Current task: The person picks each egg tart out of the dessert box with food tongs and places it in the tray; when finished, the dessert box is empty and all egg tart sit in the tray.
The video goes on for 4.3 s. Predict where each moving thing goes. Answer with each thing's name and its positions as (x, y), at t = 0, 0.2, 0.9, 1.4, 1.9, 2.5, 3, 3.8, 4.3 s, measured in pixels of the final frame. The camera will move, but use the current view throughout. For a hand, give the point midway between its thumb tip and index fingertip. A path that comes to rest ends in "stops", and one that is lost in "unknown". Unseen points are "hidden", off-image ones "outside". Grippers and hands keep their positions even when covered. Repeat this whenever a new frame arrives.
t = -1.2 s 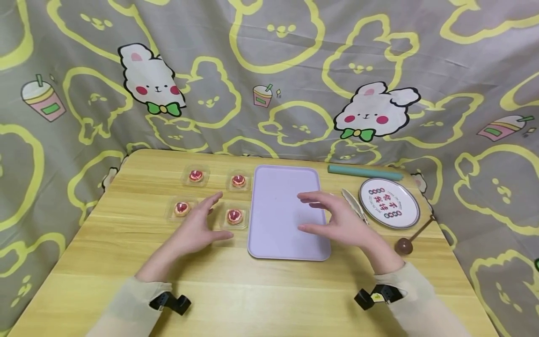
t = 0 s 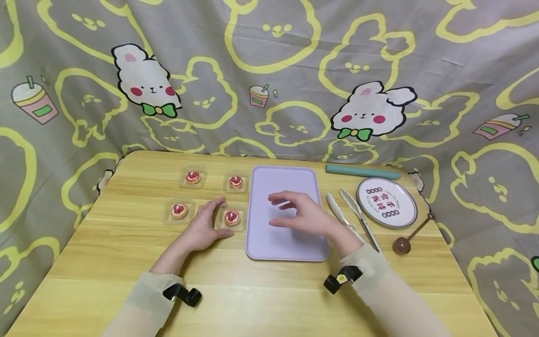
right hand: (269, 212) (262, 211) (242, 212) (234, 216) (234, 219) stops

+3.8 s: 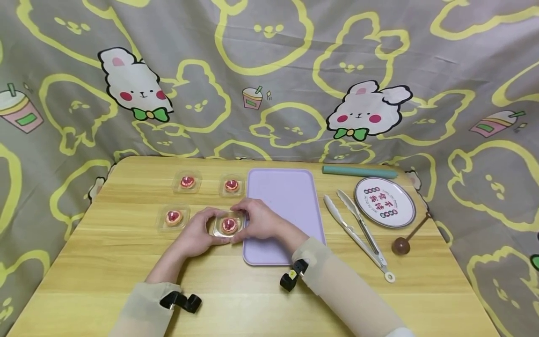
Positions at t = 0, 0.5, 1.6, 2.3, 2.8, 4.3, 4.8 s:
clear plastic dome lid: (227, 225) (229, 223) (234, 218) (248, 214) (253, 212) (253, 211) (253, 223)
left hand: (227, 229) (228, 229) (226, 225) (243, 215) (245, 214) (245, 212) (244, 220)
right hand: (229, 226) (229, 225) (240, 219) (253, 217) (260, 212) (261, 207) (259, 219)

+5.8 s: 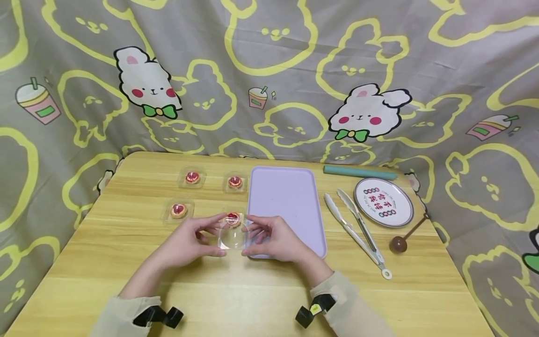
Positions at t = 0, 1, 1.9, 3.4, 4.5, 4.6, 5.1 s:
clear plastic dome lid: (233, 235) (228, 247) stops
left hand: (226, 234) (217, 247) (214, 249) (160, 204) (175, 209) stops
right hand: (243, 236) (237, 249) (237, 251) (221, 209) (188, 209) (187, 209) (182, 211)

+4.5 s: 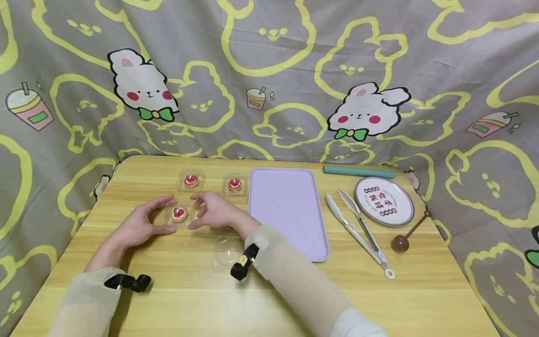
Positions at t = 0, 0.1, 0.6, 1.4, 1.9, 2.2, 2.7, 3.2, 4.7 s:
clear plastic dome lid: (179, 214) (179, 214) (177, 216) (177, 216) (177, 217) (177, 217) (180, 214) (191, 210) (216, 205)
left hand: (174, 213) (174, 213) (175, 215) (175, 220) (176, 222) (176, 222) (176, 220) (169, 213) (204, 206)
right hand: (187, 213) (186, 213) (181, 215) (181, 218) (181, 220) (180, 220) (183, 216) (196, 210) (225, 204)

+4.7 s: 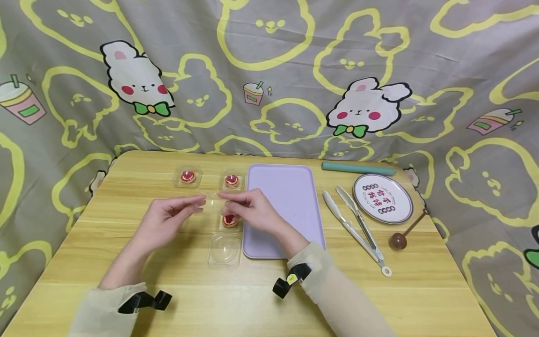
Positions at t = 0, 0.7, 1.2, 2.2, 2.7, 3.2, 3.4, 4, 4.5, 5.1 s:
clear plastic dome lid: (211, 202) (213, 206) (214, 215) (198, 226) (177, 239) (169, 247) stops
left hand: (199, 203) (204, 202) (205, 210) (189, 224) (166, 239) (158, 249) (156, 249) (156, 247) (149, 241) (183, 205)
right hand: (221, 201) (221, 202) (221, 209) (206, 222) (184, 238) (175, 247) (174, 248) (178, 251) (187, 236) (230, 200)

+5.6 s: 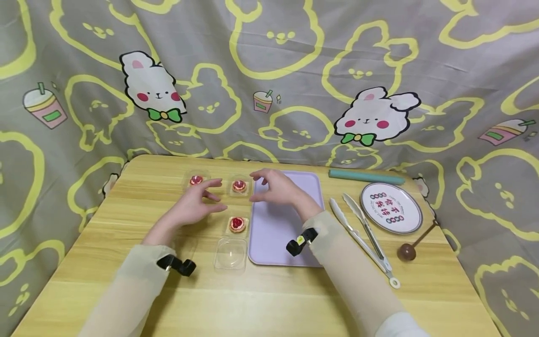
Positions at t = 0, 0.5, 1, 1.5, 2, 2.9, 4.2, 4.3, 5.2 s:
left hand: (223, 193) (231, 185) (235, 185) (237, 184) stops

